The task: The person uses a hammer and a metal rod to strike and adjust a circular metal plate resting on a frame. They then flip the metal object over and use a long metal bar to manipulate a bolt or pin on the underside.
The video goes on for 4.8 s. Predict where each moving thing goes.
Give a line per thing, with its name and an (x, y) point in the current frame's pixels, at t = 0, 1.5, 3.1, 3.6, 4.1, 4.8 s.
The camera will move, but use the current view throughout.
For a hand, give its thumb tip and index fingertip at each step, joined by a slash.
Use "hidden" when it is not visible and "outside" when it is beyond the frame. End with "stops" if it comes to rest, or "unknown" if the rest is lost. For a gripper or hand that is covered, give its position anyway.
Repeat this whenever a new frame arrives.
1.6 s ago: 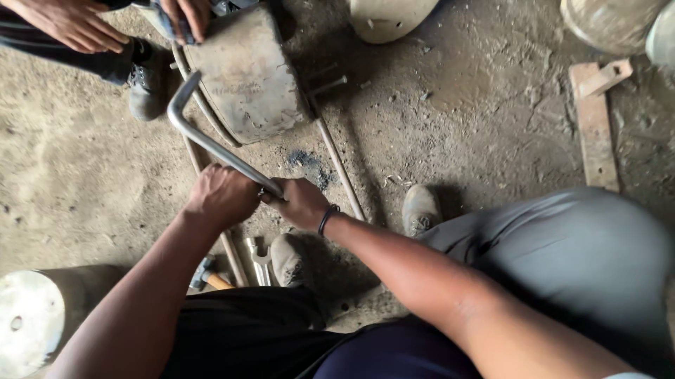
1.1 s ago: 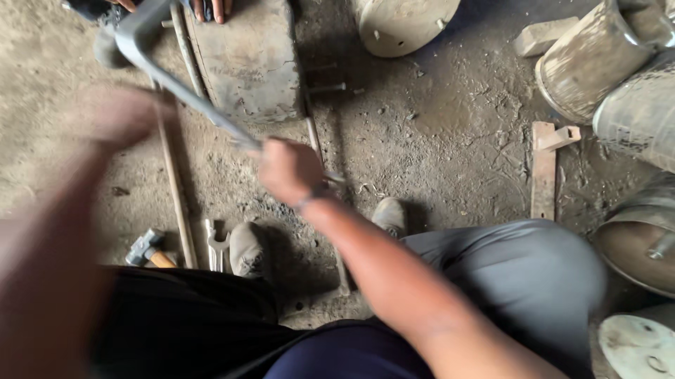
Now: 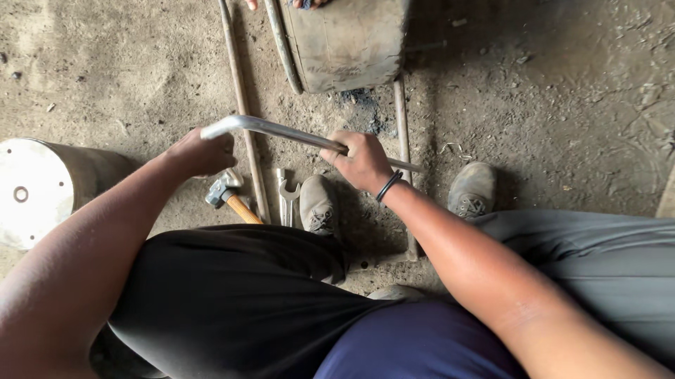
long L-shaped steel socket wrench: (306, 138) (391, 104) (516, 14) (454, 79) (432, 110) (443, 100)
left hand: (233, 161)/(227, 159) (371, 145)/(343, 126) outside (419, 7)/outside (401, 28)/(397, 20) (409, 44)/(409, 36)
right hand: (323, 152)/(330, 152) (433, 102)/(436, 124) (499, 41)/(497, 66) (467, 74)/(465, 86) (472, 57)/(468, 63) (461, 88)/(464, 76)

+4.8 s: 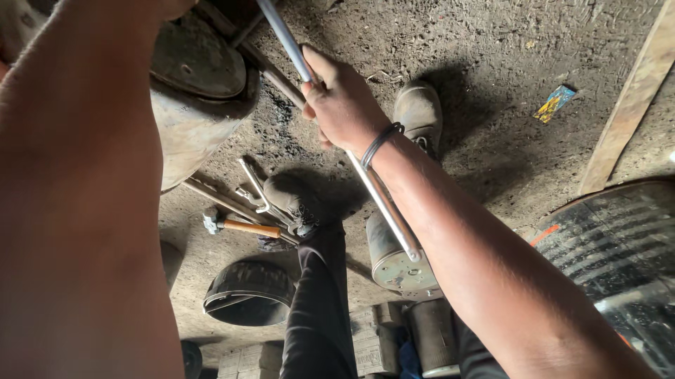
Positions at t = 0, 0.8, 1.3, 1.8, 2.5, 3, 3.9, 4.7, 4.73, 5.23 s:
long L-shaped steel socket wrench: (314, 89) (293, 80) (310, 110) (316, 163) (292, 183) (311, 194) (341, 194) (351, 159) (351, 158) (335, 146)
straight steel extension rod: (253, 201) (253, 201) (253, 201) (253, 201) (253, 201) (273, 196) (226, 221) outside outside outside
left hand: (219, 53)/(213, 32) (239, 60)/(234, 29) (259, 226)/(262, 229) (269, 233)/(264, 240) (274, 217)/(269, 219) (276, 214)/(274, 209) (224, 223)/(218, 218) (418, 335)/(418, 327) (422, 331)/(422, 325) (430, 309)/(415, 311)
right hand: (312, 87)/(308, 50) (334, 175)/(356, 189) (337, 191)/(364, 199) (337, 217)/(356, 239) (314, 225)/(333, 253) (327, 227)/(341, 254) (336, 214)/(353, 233) (358, 217)/(366, 239) (358, 216)/(366, 239) (352, 207)/(354, 229)

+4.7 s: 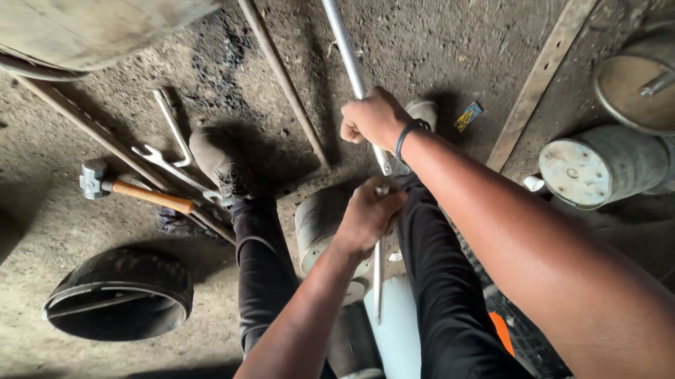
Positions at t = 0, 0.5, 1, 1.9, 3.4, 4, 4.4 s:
long L-shaped steel socket wrench: (348, 61) (331, 58) (311, 52) (306, 50) (258, 14) (255, 15) (258, 2)
straight steel extension rod: (378, 261) (420, 235) (418, 227) (414, 225) (375, 195) (367, 196) (357, 188)
left hand: (401, 195)/(399, 196) (408, 173)/(398, 175) (390, 164)/(383, 167) (364, 140)/(368, 133) (329, 119)/(305, 119) (326, 131)/(312, 126) (312, 122)/(299, 117)
right hand: (347, 118)/(354, 134) (339, 114)/(340, 134) (326, 119)/(332, 136) (376, 195)/(383, 179) (365, 212)/(369, 203) (359, 216)/(362, 204) (354, 203)/(358, 188)

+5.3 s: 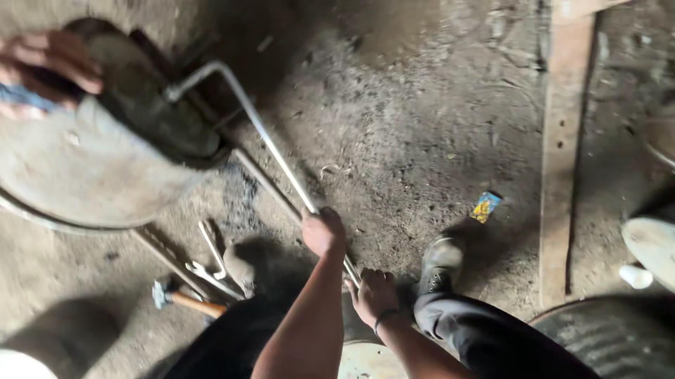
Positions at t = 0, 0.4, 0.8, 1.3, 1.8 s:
long L-shaped steel socket wrench: (266, 137) (275, 137) (279, 130) (277, 123) (283, 123)
straight steel extension rod: (351, 272) (356, 273) (360, 269) (361, 252) (362, 257)
left hand: (323, 206)/(317, 212) (328, 207)/(322, 212) (336, 199)/(327, 204) (339, 192)/(343, 198) (338, 193)/(342, 197)
right hand: (347, 282)/(363, 281) (350, 278)/(368, 281) (353, 277)/(371, 277) (365, 272)/(370, 271) (362, 270)/(369, 269)

